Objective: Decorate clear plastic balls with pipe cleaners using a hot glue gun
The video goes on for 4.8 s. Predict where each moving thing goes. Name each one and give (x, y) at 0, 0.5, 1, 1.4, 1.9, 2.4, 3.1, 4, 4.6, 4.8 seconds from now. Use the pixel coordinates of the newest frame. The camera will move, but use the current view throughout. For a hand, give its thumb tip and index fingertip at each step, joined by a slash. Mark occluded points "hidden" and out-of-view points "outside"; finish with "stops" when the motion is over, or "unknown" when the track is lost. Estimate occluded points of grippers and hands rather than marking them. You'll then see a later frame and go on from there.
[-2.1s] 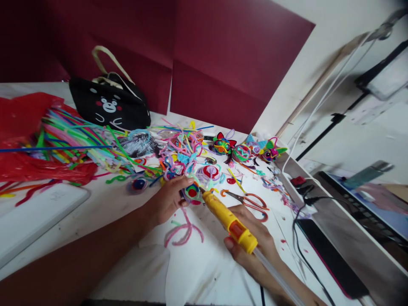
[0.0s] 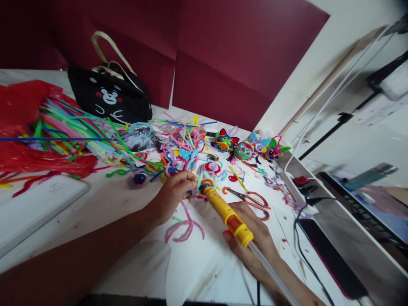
right hand: (229, 237)/(225, 229) (227, 234)/(224, 228) (227, 231)/(225, 228) (228, 229)/(225, 228) (227, 230)/(225, 230) (227, 230)/(225, 227) (228, 227)/(226, 229) (228, 228)/(225, 224) (228, 227)/(222, 213) (230, 228)/(226, 227)

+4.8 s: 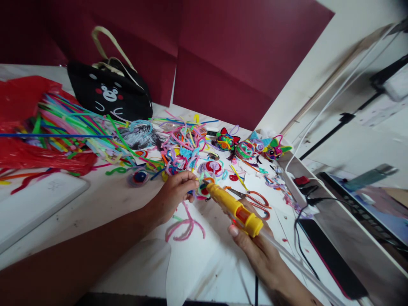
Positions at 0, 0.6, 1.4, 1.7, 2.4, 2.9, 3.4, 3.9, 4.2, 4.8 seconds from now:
yellow hot glue gun: (237, 212) (246, 205) (253, 212) (248, 213) (246, 213) (244, 211) (245, 212) (249, 214) (246, 214) (247, 216)
right hand: (231, 227)/(227, 226) (240, 221)/(227, 212) (249, 228)/(240, 212) (245, 229)/(237, 215) (241, 228)/(234, 216) (240, 225)/(234, 225) (241, 226)/(235, 228) (242, 228)/(236, 226) (242, 231)/(235, 229) (241, 233)/(236, 230)

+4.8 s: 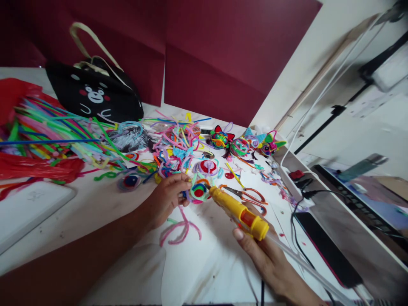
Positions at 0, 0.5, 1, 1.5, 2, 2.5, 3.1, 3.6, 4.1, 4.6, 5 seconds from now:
yellow hot glue gun: (241, 215) (261, 216) (230, 222) (227, 231) stops
right hand: (236, 233)/(231, 231) (250, 232)/(243, 220) (233, 233)/(232, 216) (217, 194)/(214, 195) (213, 187)/(211, 189) (215, 186)/(212, 189) (211, 188)/(208, 190) (208, 188)/(206, 191) (219, 195)/(205, 195) (215, 201)/(200, 195) (216, 201)/(200, 190)

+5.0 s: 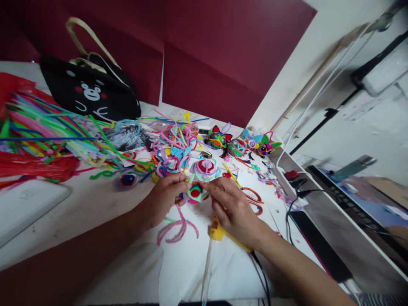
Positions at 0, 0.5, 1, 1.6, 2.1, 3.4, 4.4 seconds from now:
clear plastic ball with pale green pipe cleaner trim and rainbow eyes: (195, 190) (195, 190) (194, 190) (192, 180) (189, 173) (193, 185) (194, 186)
left hand: (194, 186)/(188, 186) (194, 185)/(187, 185) (193, 185)/(188, 184) (186, 175)/(186, 173) (175, 169)/(179, 168) (192, 184)/(184, 183) (191, 182)/(184, 182)
right hand: (214, 199)/(198, 189) (213, 201)/(198, 192) (209, 201)/(198, 188) (241, 187)/(238, 190) (371, 292)/(353, 291) (198, 185)/(192, 187) (202, 180)/(198, 179)

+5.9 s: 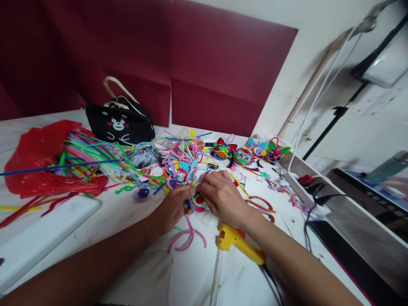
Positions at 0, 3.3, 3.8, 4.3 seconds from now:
clear plastic ball with pale green pipe cleaner trim and rainbow eyes: (198, 198) (193, 181) (195, 183) (195, 185)
left hand: (199, 192)/(193, 195) (181, 180)/(188, 175) (183, 181)/(190, 178) (183, 182)/(193, 178)

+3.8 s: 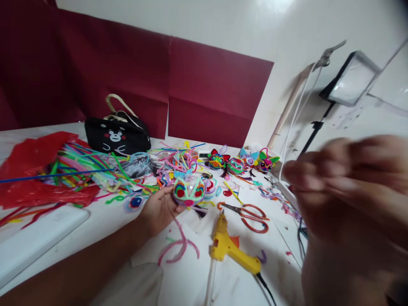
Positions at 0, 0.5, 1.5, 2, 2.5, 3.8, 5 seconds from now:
left hand: (177, 188)/(183, 185) (176, 189)/(186, 185) (173, 192)/(173, 189) (179, 190)/(180, 190) (175, 191)/(179, 188) (179, 192)/(180, 190) (200, 212)/(186, 176)
right hand: (326, 171)/(354, 157) (212, 186)/(205, 185) (213, 189)/(205, 189) (204, 192)/(203, 193) (199, 194)/(205, 194) (204, 179)/(206, 188) (205, 178)/(207, 188)

